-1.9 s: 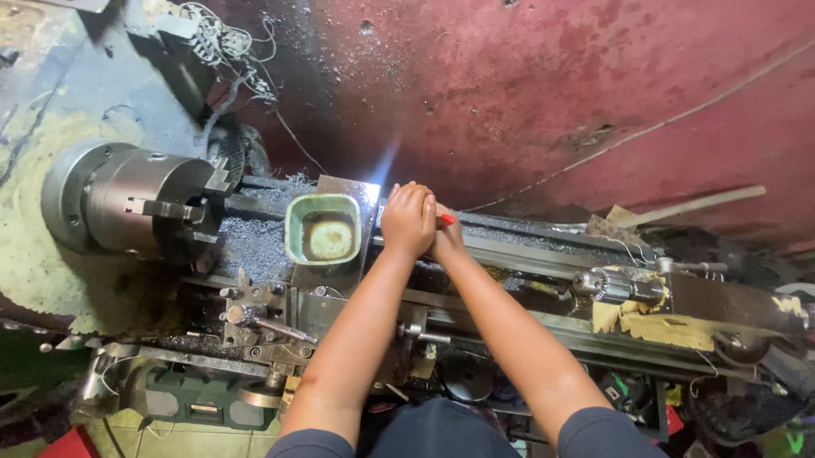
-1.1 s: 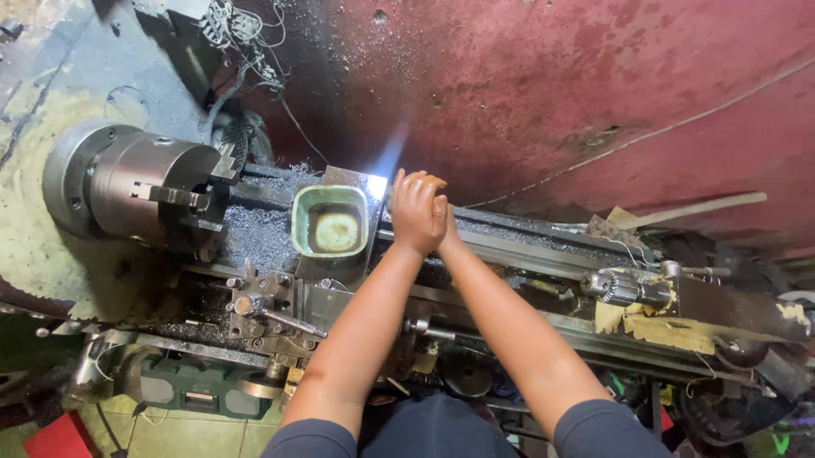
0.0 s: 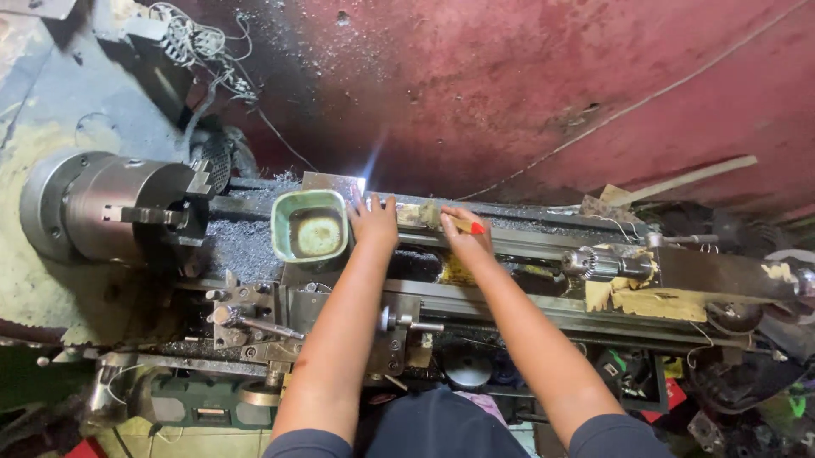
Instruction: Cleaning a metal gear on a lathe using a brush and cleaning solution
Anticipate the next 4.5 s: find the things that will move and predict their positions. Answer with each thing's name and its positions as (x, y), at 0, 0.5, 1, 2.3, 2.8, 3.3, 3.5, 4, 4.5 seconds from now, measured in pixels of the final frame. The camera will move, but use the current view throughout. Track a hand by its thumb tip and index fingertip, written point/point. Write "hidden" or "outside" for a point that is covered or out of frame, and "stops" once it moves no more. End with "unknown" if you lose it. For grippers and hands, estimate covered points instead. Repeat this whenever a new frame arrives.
wooden paintbrush with red tip: (452, 221) (466, 231) (469, 249) (457, 277) (378, 244) (437, 256) (462, 262) (478, 277) (477, 270)
left hand: (387, 227)/(391, 201) (391, 243)/(389, 205) (392, 292)/(387, 283) (401, 287)/(397, 275) (395, 288)/(384, 287) (403, 285)/(394, 263) (410, 282)/(400, 254) (415, 242)/(428, 210) (415, 229)/(424, 218)
right hand: (443, 217)/(441, 210) (451, 230)/(457, 225) (456, 246)/(454, 244) (447, 282)/(445, 279) (371, 248)/(368, 238) (428, 256)/(423, 249) (453, 262)/(450, 255) (473, 275)/(469, 261) (471, 270)/(470, 252)

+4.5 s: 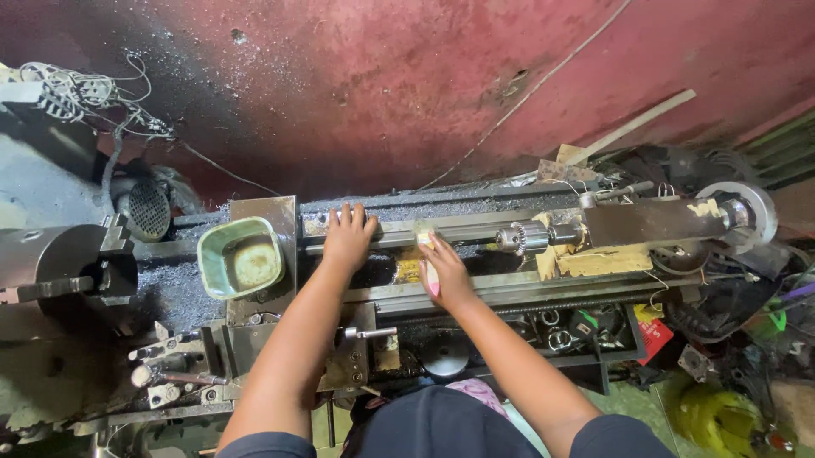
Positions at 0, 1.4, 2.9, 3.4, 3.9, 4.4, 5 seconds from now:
wooden paintbrush with red tip: (429, 265) (405, 258) (570, 229) (592, 219) (601, 244) (596, 223) (601, 215)
left hand: (364, 233)/(372, 220) (443, 316)/(435, 286) (451, 290)/(436, 273) (544, 256)/(526, 216) (522, 261)/(523, 220) (546, 257)/(528, 218) (545, 256)/(527, 219)
right hand: (424, 266)/(419, 248) (402, 267)/(392, 256) (539, 235)/(545, 228) (566, 222)/(561, 216) (572, 252)/(562, 245) (565, 229)/(564, 228) (575, 220)/(570, 222)

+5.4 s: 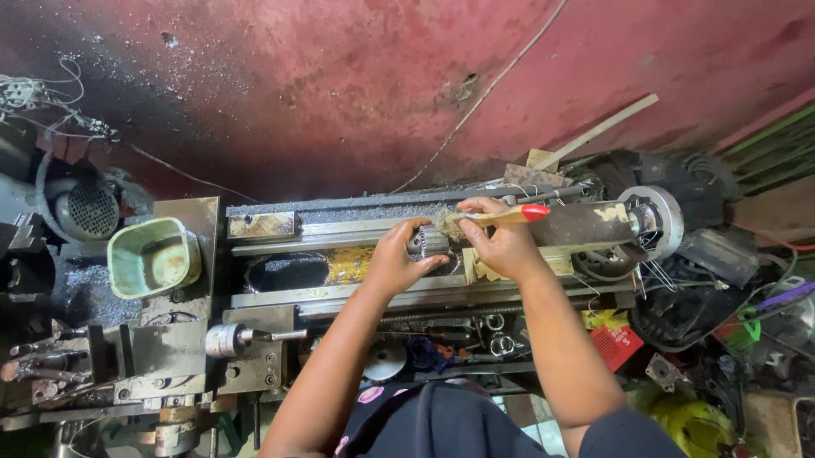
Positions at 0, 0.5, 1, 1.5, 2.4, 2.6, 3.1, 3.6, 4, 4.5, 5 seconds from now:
wooden paintbrush with red tip: (492, 218) (499, 216) (498, 215) (497, 216) (501, 225) (497, 229) (489, 238) (486, 231) (502, 228) stops
left hand: (446, 261)/(429, 224) (438, 268)/(428, 228) (443, 257)/(422, 244) (447, 237)/(436, 255) (404, 212)/(425, 228) (427, 228)/(436, 209) (444, 269)/(442, 225) (442, 264)/(444, 227) (439, 263)/(442, 226) (446, 262)/(437, 240) (448, 218)/(445, 234)
right hand: (460, 224)/(461, 210) (465, 222)/(462, 215) (463, 220)/(457, 213) (462, 219)/(458, 209) (466, 228)/(460, 219) (460, 231)/(455, 223) (451, 240)/(451, 234) (460, 233)/(458, 233) (470, 228)/(468, 228) (464, 228)/(463, 229) (473, 221)/(469, 216)

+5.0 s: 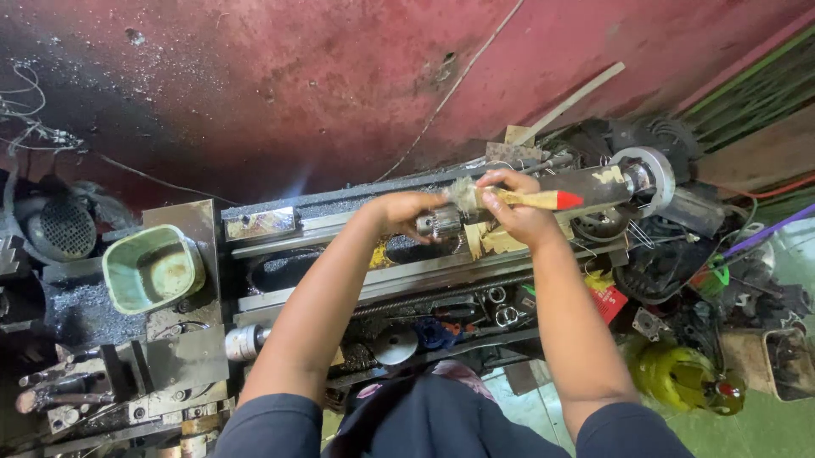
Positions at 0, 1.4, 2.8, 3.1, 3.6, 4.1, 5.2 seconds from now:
wooden paintbrush with red tip: (513, 198) (515, 208) (530, 186) (534, 185) (524, 196) (502, 210) (500, 211)
steel drill chuck with gear teeth: (439, 223) (442, 220) (458, 219) (464, 213) (451, 222) (445, 221) (442, 219)
left hand: (455, 195)/(450, 212) (441, 244)/(443, 204) (477, 240)/(461, 189) (492, 224)/(465, 180) (454, 199)/(446, 179) (451, 246)/(439, 208) (451, 240)/(440, 217)
right hand: (483, 195)/(478, 191) (483, 208)/(481, 210) (497, 177)/(495, 171) (503, 174)/(499, 169) (492, 187)/(487, 187) (469, 216)/(470, 208) (468, 209)/(467, 208)

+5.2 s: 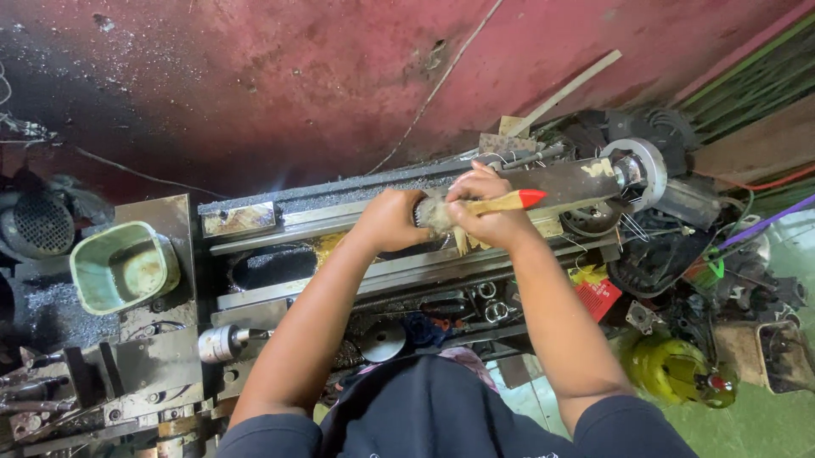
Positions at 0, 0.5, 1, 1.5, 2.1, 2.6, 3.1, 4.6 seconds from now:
wooden paintbrush with red tip: (484, 206) (497, 192) (496, 195) (499, 194) (476, 208) (485, 210) (476, 214) (501, 201)
left hand: (434, 236)/(423, 212) (442, 218)/(431, 207) (386, 169)/(399, 167) (357, 172)/(382, 189) (435, 240)/(427, 199) (438, 235)/(429, 195) (433, 239)/(426, 203) (439, 233)/(422, 214)
right hand: (450, 204)/(450, 203) (464, 189)/(465, 188) (461, 190)/(462, 187) (458, 198)/(462, 189) (438, 224)/(440, 210) (449, 226)/(448, 212) (450, 219)/(448, 217) (471, 197)/(470, 200)

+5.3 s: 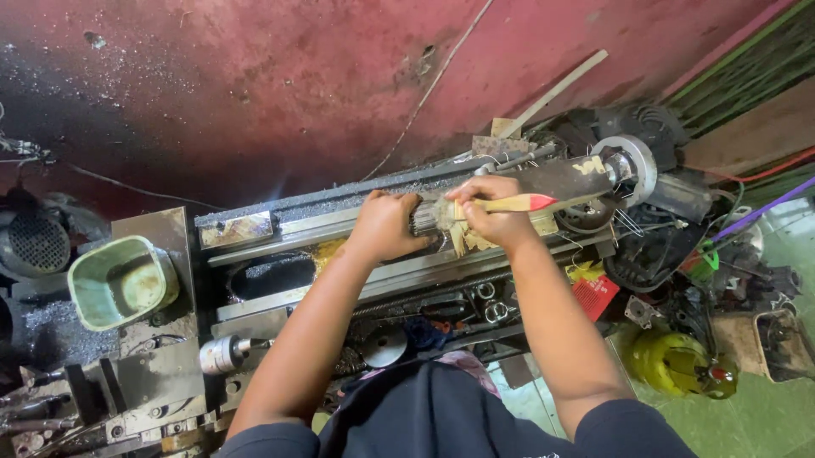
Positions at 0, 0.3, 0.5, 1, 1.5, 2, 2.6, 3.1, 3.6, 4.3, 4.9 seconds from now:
wooden paintbrush with red tip: (494, 205) (479, 215) (491, 208) (475, 215) (486, 214) (485, 211) (483, 211) (487, 211) (477, 217) (488, 207) (485, 211)
right hand: (462, 206)/(460, 208) (451, 214)/(448, 217) (462, 201)/(460, 204) (444, 216)/(442, 216) (455, 209)/(453, 216) (456, 206)/(454, 210) (452, 205)/(455, 213) (454, 203)/(455, 210) (444, 213)/(448, 221) (455, 197)/(456, 205) (454, 203)/(455, 214)

